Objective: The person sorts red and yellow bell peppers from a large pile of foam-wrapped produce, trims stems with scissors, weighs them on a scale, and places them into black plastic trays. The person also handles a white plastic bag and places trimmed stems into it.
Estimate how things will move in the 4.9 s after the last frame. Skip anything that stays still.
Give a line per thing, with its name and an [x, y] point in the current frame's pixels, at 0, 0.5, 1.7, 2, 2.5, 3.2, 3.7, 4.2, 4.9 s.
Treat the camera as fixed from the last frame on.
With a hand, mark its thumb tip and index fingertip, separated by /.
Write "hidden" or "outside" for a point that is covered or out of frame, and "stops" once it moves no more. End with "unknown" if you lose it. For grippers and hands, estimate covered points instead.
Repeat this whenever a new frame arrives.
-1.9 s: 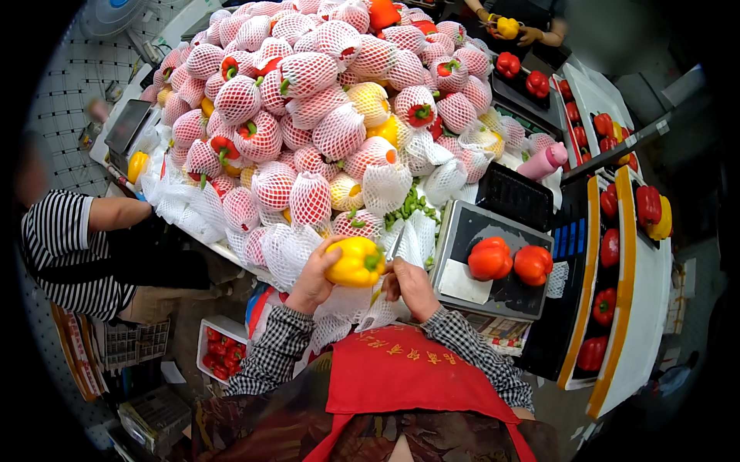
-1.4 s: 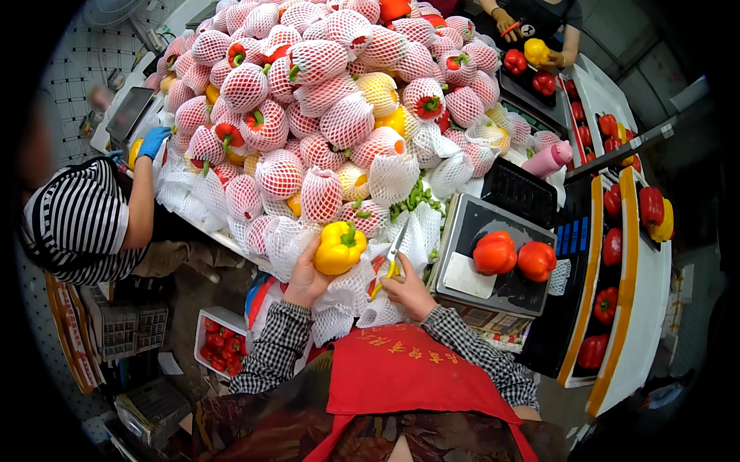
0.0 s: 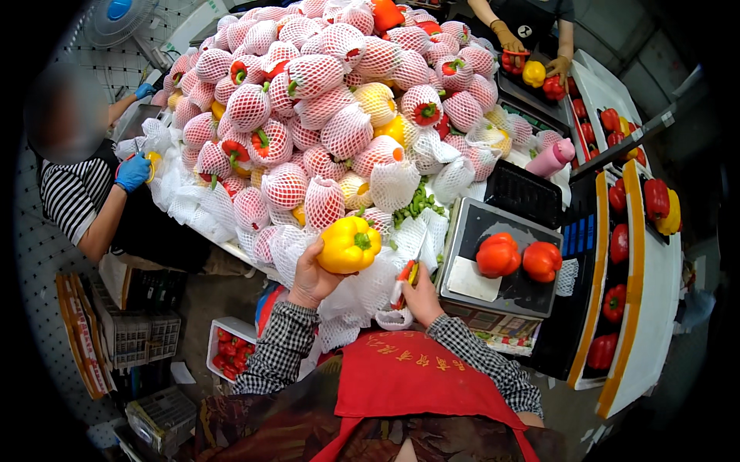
yellow bell pepper: [349, 245] [370, 256] [358, 256] [379, 256] [380, 261] [389, 276] [382, 230] [351, 229] [329, 220]
white foam net sleeve: [409, 240] [409, 240] hidden hidden hidden [418, 231] [345, 257] [433, 231] [375, 263]
left hand: [318, 237]/[344, 226] [353, 252]/[363, 229] [355, 253]/[356, 228] [367, 251]/[375, 232] [366, 243]/[382, 233] [367, 268]/[380, 245] [354, 248]/[369, 231] [311, 225]/[372, 224] [297, 212]/[346, 206]
right hand: [398, 279]/[416, 262] [371, 275]/[398, 224] [368, 247]/[368, 222] [399, 218]/[396, 212] [389, 249]/[383, 234] [425, 223]/[417, 226] [373, 271]/[359, 243] [434, 243]/[425, 237] [389, 290]/[380, 261]

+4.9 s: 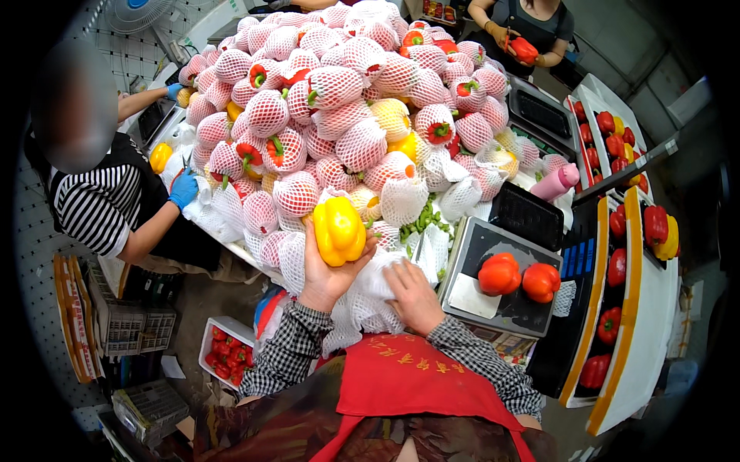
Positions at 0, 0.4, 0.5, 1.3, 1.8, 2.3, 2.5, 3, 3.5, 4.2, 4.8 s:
yellow bell pepper: [339, 230] [381, 248] [412, 259] [515, 306] stops
red bell pepper: [499, 275] [499, 275] [499, 275] [499, 275] [499, 275] [499, 275] [499, 275] [499, 275] [499, 275] [499, 275] [486, 260]
black plastic tray: hidden hidden hidden [531, 218] [531, 218] [531, 218] [531, 218] [522, 217] [522, 219] [482, 235] [425, 221]
white foam net sleeve: [382, 275] [414, 309] [414, 309] hidden hidden hidden hidden hidden hidden hidden hidden
left hand: [307, 220]/[356, 218] [356, 240]/[377, 227] [386, 261]/[395, 236] [401, 287]/[402, 270] [400, 280]/[400, 271] [395, 278]/[393, 274] [390, 269]/[392, 271] [376, 262]/[382, 266] [375, 262]/[382, 266] [427, 232]/[440, 229] [384, 236]/[386, 218]
right hand: [391, 301]/[385, 273] [392, 289]/[415, 238] [399, 291]/[437, 237] [495, 322]/[534, 298] [516, 332]/[539, 322] [549, 307]/[559, 296] [558, 258]/[561, 250] [521, 239]/[519, 235] [523, 242]/[521, 239] [508, 261]/[509, 258] [477, 274]/[492, 235]

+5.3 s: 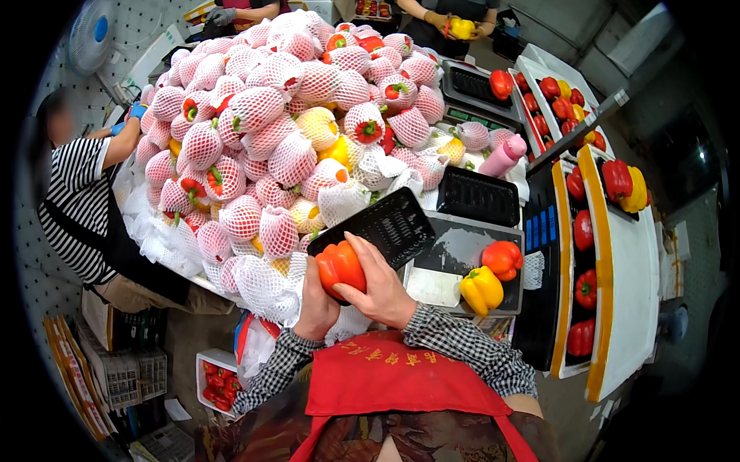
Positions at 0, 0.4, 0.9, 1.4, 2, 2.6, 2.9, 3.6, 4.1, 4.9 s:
yellow bell pepper: [481, 290] [481, 290] [474, 284] [405, 274] [409, 277] [511, 225] [637, 215] [625, 232] [641, 230] [641, 230]
red bell pepper: [340, 269] [344, 268] [356, 277] [362, 280] [367, 279] [461, 224] [609, 201] [606, 232] [627, 237] [627, 237]
red bell pepper: [502, 260] [502, 260] [502, 260] [506, 254] [449, 265] [551, 210] [662, 219] [644, 232] [650, 227] [650, 227]
black plastic tray: [379, 237] [401, 250] [401, 262] [409, 271] [412, 275] [510, 233] [630, 230] [621, 243] [635, 248] [635, 248]
left hand: [311, 258]/[335, 248] [323, 266]/[338, 251] [349, 277]/[354, 260] [347, 266]/[361, 261] [347, 262]/[362, 260] [437, 194]/[456, 199] [618, 175]/[613, 190] [620, 211]/[608, 200] [536, 249]/[537, 241] [351, 286]/[356, 283]
right hand: [337, 287]/[351, 233] [394, 297]/[403, 251] [459, 296]/[493, 268] [462, 263]/[491, 237] [444, 279]/[470, 257] [538, 223]/[568, 200] [655, 218]/[665, 210] [637, 231]/[641, 228] [651, 217]/[657, 211] [324, 193]/[341, 161]

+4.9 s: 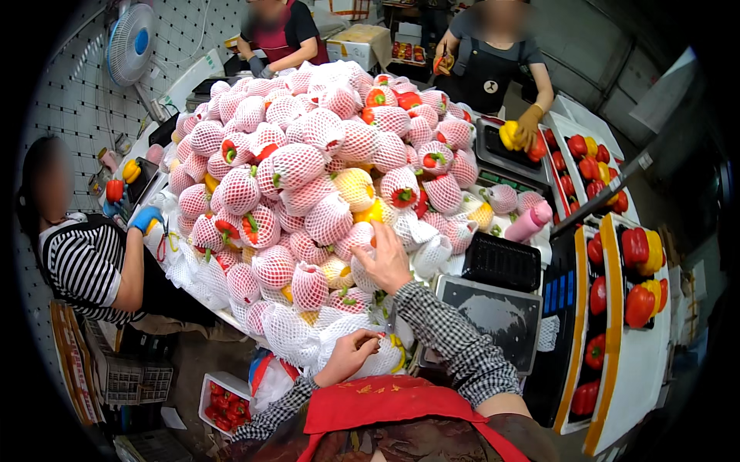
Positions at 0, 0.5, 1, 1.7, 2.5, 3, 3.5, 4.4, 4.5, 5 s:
scissors with red and yellow handles: [392, 336] [392, 336] [392, 336] [392, 336] [388, 333] [393, 327] [382, 342] [393, 322] [392, 320] [386, 333]
red bell pepper: [401, 192] [400, 187] [389, 252] [405, 300] [339, 336] [331, 335] [333, 313] [347, 322] [348, 323] [441, 324]
white foam net sleeve: [399, 185] [398, 183] [384, 251] [338, 315] [318, 341] [317, 353] [309, 327] [323, 332] [322, 333] [350, 327]
left hand: [375, 341]/[379, 338] [363, 331]/[368, 330] [368, 294]/[363, 271] [316, 320]/[293, 297] [315, 323]/[338, 317] [296, 325]/[333, 319] [305, 307]/[324, 298] [318, 310]/[340, 303] [319, 310]/[340, 303] [366, 339]/[355, 315]
right hand: [357, 253]/[376, 223] [394, 196]/[412, 174] [403, 247]/[401, 228] [434, 288]/[418, 285] [381, 353]/[387, 331] [384, 350]/[399, 329] [376, 373]/[385, 337] [384, 338]/[402, 318] [383, 340]/[399, 320] [435, 329]/[453, 302]

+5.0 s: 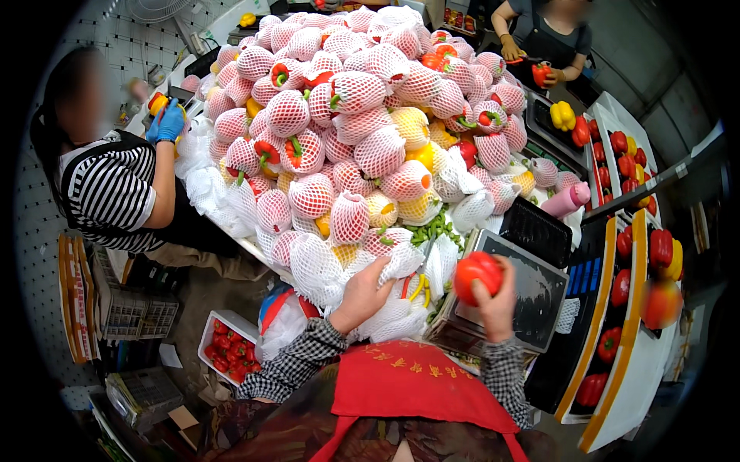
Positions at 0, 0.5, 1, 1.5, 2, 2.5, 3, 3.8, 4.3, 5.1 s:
scissors with red and yellow handles: [419, 277] [419, 277] [420, 276] [422, 275] [423, 274] [415, 279] [425, 280] [418, 288] [425, 308] [425, 308]
red bell pepper: [478, 278] [520, 273] [528, 279] stops
white foam net sleeve: [391, 263] [386, 317] [386, 317] [386, 317] [386, 317] [386, 317] [386, 317] [386, 317] hidden hidden
red bell pepper: [349, 218] [346, 208] [374, 254] [404, 259] [400, 269] [384, 281] [369, 255] [382, 253] [418, 272] [437, 280]
white foam net sleeve: [349, 218] [346, 208] [369, 232] [322, 218] [327, 225] stops
left hand: [397, 285]/[389, 258] [366, 224]/[347, 191] [341, 224]/[357, 224] [298, 221]/[319, 212] [409, 287]/[389, 235] [370, 268]/[383, 264] [355, 250]/[366, 238] [388, 261]/[367, 227] [426, 301]/[409, 241] [425, 280]/[427, 258]
right hand: [472, 281]/[492, 258] [513, 266]/[533, 245] [381, 279]/[399, 233] [431, 256]/[402, 249] [422, 278]/[412, 273] [404, 307]/[406, 289] [412, 298]/[429, 277] [403, 299]/[418, 283] [439, 276]/[430, 253] [428, 284]/[452, 249]

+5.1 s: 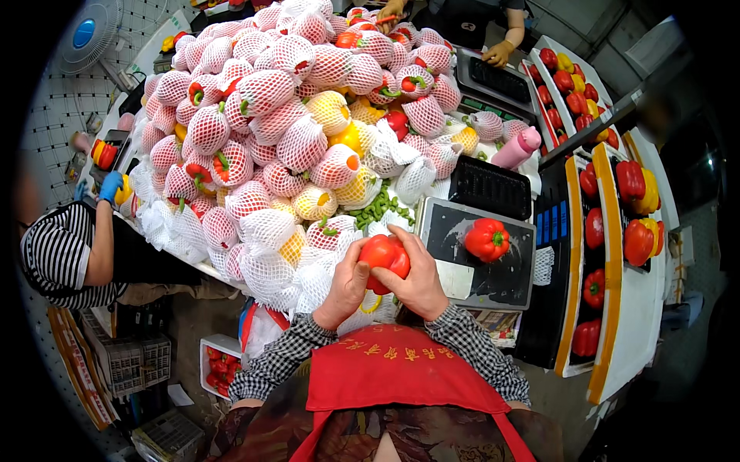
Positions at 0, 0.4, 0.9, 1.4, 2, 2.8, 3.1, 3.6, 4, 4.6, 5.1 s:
scissors with red and yellow handles: [371, 300] [371, 300] [371, 300] [371, 300] [341, 277] [351, 291] stops
red bell pepper: [384, 262] [393, 267] [450, 255] [456, 260] stops
yellow bell pepper: [314, 202] [314, 202] [314, 202] [314, 202] [318, 202] [319, 202] [320, 199] [316, 204] [334, 224] [368, 230] [354, 256]
white foam net sleeve: [312, 202] [312, 202] [312, 202] [312, 202] [317, 202] [319, 202] [320, 199] [316, 205] [317, 225] [280, 207] [341, 217]
left hand: [370, 265]/[373, 240] [399, 289]/[383, 242] [381, 247]/[368, 215] [347, 193]/[346, 163] [338, 213]/[308, 187] [331, 211]/[317, 190] [343, 213]/[323, 188] [318, 202]/[303, 188] [300, 217]/[320, 205] [268, 215]/[283, 206] [336, 220]/[343, 213]
right hand: [376, 268]/[394, 226] [405, 252]/[396, 235] [434, 273]/[450, 238] [397, 275]/[399, 256] [349, 272]/[349, 262] [356, 282]/[355, 273] [358, 287]/[357, 277] [376, 282]/[374, 272] [359, 254]/[371, 217] [394, 239]/[380, 212] [358, 282]/[372, 228]

